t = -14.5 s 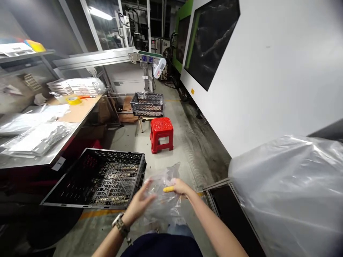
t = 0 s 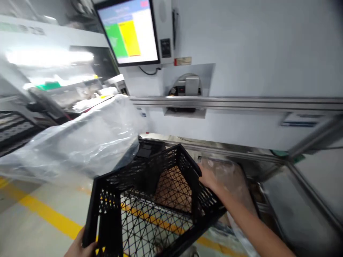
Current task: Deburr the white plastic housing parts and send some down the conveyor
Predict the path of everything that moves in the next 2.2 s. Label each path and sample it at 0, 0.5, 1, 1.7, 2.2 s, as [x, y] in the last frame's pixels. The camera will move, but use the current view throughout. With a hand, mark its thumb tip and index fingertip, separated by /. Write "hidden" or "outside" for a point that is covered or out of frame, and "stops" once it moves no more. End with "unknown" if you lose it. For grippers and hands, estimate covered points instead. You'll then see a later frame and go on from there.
black plastic crate: [153, 207] [124, 158] [117, 157] [105, 154] [105, 154]
clear plastic liner bag: hidden hidden [59, 140] [40, 149] [38, 156]

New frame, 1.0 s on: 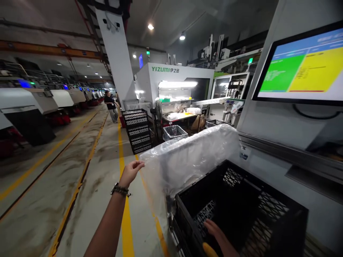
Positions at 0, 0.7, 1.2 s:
black plastic crate: [254, 249] [262, 254] [262, 254]
clear plastic liner bag: [182, 161] [179, 172] [176, 179]
left hand: [146, 163]/[143, 163] [184, 222]/[180, 212] [165, 231]/[158, 231]

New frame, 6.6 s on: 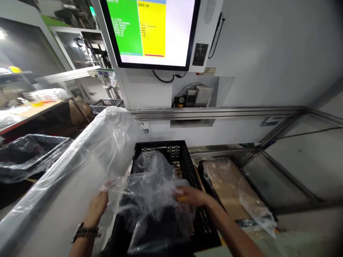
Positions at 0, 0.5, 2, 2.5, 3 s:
clear plastic liner bag: [153, 200] [174, 191] hidden [162, 161] [158, 205]
yellow deburring knife: [182, 198] hidden hidden [187, 179] outside

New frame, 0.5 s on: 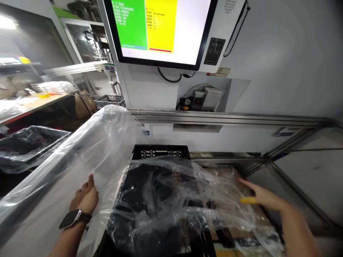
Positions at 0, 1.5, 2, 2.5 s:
clear plastic liner bag: [171, 203] hidden [161, 169] [151, 223]
yellow deburring knife: hidden hidden [187, 193] outside

